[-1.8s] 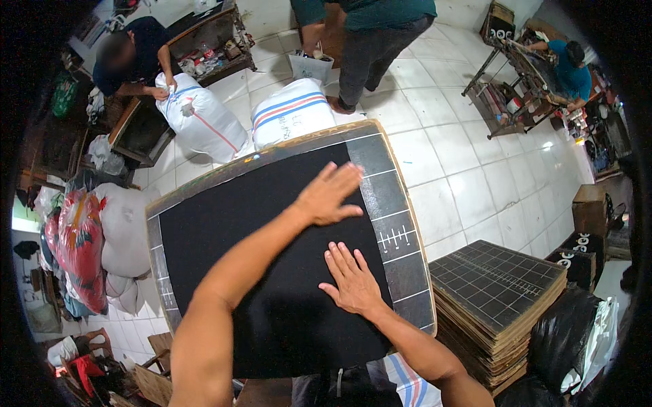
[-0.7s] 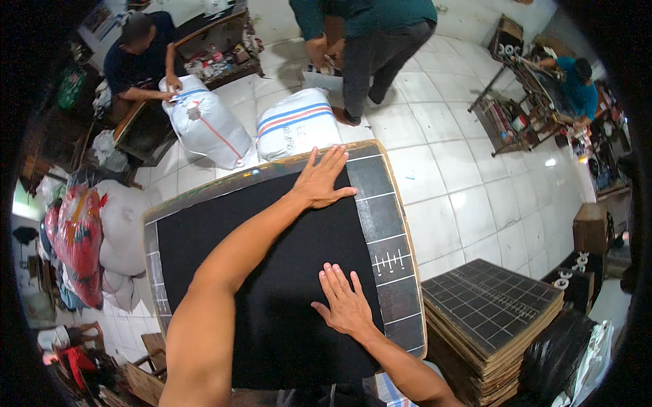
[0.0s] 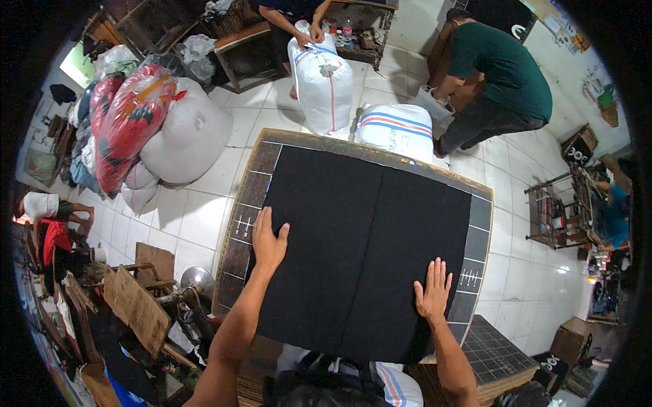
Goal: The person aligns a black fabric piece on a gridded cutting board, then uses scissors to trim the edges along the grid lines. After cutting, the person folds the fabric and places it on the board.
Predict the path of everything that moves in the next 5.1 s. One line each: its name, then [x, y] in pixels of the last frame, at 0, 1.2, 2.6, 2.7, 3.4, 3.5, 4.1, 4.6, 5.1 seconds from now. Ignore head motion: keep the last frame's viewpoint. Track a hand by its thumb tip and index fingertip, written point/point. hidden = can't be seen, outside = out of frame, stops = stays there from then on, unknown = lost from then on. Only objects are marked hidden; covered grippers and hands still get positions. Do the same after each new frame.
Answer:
left hand: [286, 225]/[268, 207] [347, 334]/[333, 310] [347, 329]/[346, 322] [347, 329]/[346, 322] [352, 334]/[345, 316] [344, 330]/[331, 309] [328, 190]/[311, 163] [325, 187]/[300, 167] [324, 259]/[302, 235]

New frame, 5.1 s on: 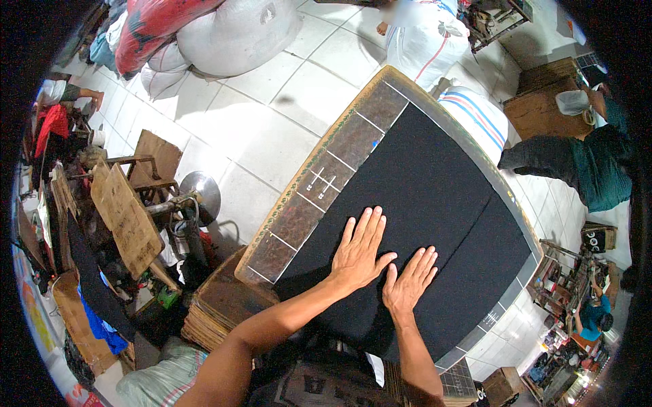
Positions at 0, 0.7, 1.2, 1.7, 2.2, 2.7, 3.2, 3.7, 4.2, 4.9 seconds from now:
black fabric piece: [413, 229] [412, 243] [410, 247] [422, 251] [445, 252] [425, 255] [422, 259] [424, 261] [424, 253] [419, 249]
left hand: [394, 255]/[380, 216] [410, 114]/[408, 105] [409, 138]/[391, 109] [358, 194]/[350, 192] [392, 213]/[388, 208] [324, 273]/[318, 271] [300, 276]/[300, 270] [314, 198]/[306, 182] [397, 104]/[388, 100] [494, 193]/[487, 190]

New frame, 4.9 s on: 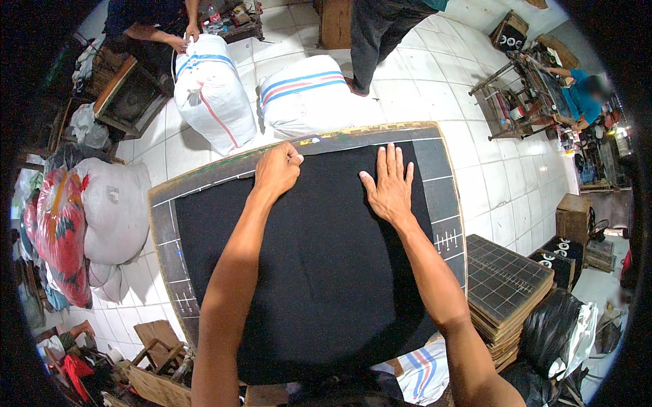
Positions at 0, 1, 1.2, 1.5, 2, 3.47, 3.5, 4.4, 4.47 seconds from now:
left hand: [299, 157]/[293, 162] [278, 170]/[269, 174] [266, 176]/[257, 179] [266, 174]/[257, 177] [266, 171]/[256, 174] [207, 192]/[202, 191] [207, 193]/[201, 191] [190, 193]/[187, 195] [190, 196]/[188, 198]
right hand: [362, 174]/[383, 149] [326, 206]/[338, 168] [336, 194]/[348, 158] [307, 222]/[299, 184] [312, 243]/[293, 211] [254, 236]/[236, 204] [252, 233]/[234, 202] [225, 237]/[213, 205] [225, 237]/[212, 205]

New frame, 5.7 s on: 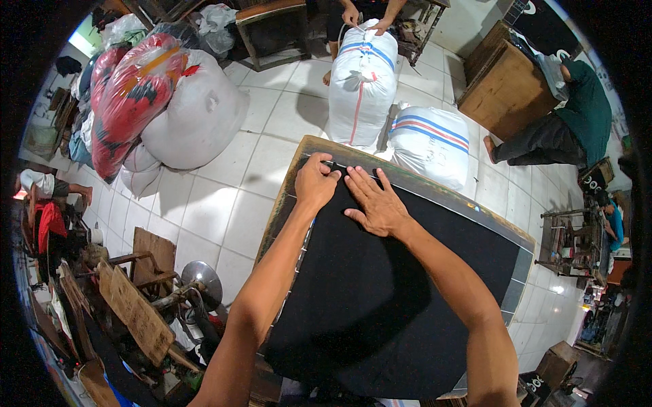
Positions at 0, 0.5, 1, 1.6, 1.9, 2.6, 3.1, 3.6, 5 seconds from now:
left hand: [337, 171]/[329, 160] [335, 170]/[325, 161] [339, 166]/[332, 151] [335, 179]/[321, 161] [324, 194]/[315, 173] [285, 264]/[280, 244] [277, 266]/[269, 250] [284, 277]/[272, 259] [336, 179]/[327, 167]
right hand: [347, 211]/[348, 177] [339, 203]/[340, 169] [407, 238]/[414, 207] [408, 266]/[415, 234] [356, 395]/[357, 373] [442, 337]/[462, 316] [460, 323]/[482, 306] [432, 360]/[457, 349] [343, 190]/[341, 162]

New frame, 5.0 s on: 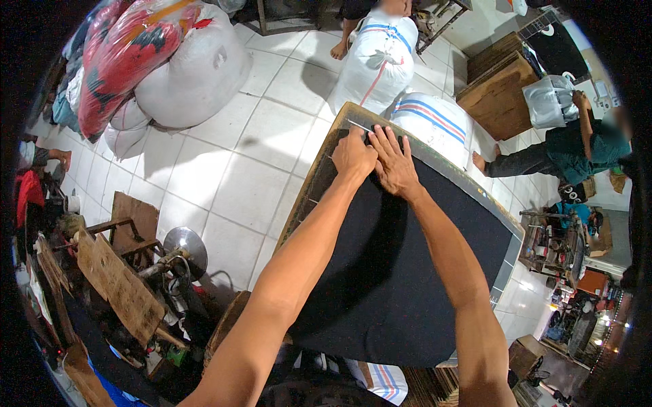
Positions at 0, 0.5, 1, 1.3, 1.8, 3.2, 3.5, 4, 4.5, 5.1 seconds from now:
left hand: [369, 148]/[360, 134] [374, 135]/[373, 124] [370, 138]/[364, 131] [360, 177]/[353, 160] [356, 195]/[350, 176] [316, 275]/[309, 256] [308, 295]/[302, 277] [270, 316]/[264, 302] [343, 329]/[339, 315] [418, 343]/[429, 314]
right hand: [373, 158]/[374, 132] [409, 177]/[418, 158] [369, 163]/[371, 137] [370, 165]/[370, 139] [359, 195]/[359, 166] [317, 286]/[320, 257] [308, 304]/[309, 276] [307, 346]/[301, 317] [359, 332]/[364, 308] [407, 330]/[426, 315]

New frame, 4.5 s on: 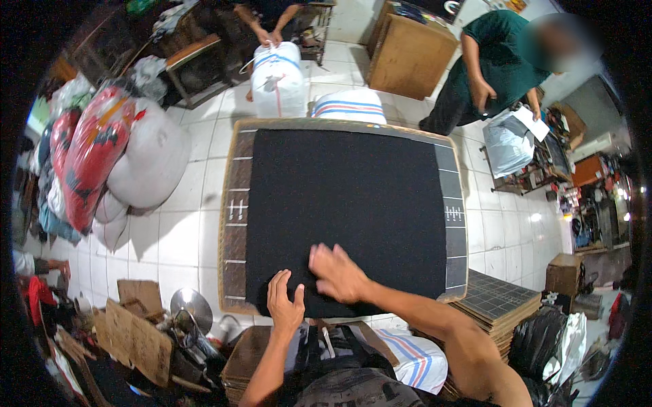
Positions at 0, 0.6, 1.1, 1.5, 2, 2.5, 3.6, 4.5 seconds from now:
left hand: [299, 286]/[288, 273] [392, 282]/[388, 249] [415, 160]/[421, 139] [441, 207]/[430, 200] [543, 225]/[552, 232] unknown
right hand: [322, 290]/[314, 264] [378, 277]/[392, 257] [391, 297]/[401, 278] [407, 165]/[421, 150] [409, 156]/[425, 146] [362, 260]/[369, 235] [229, 284]/[215, 262] [202, 331]/[195, 314]

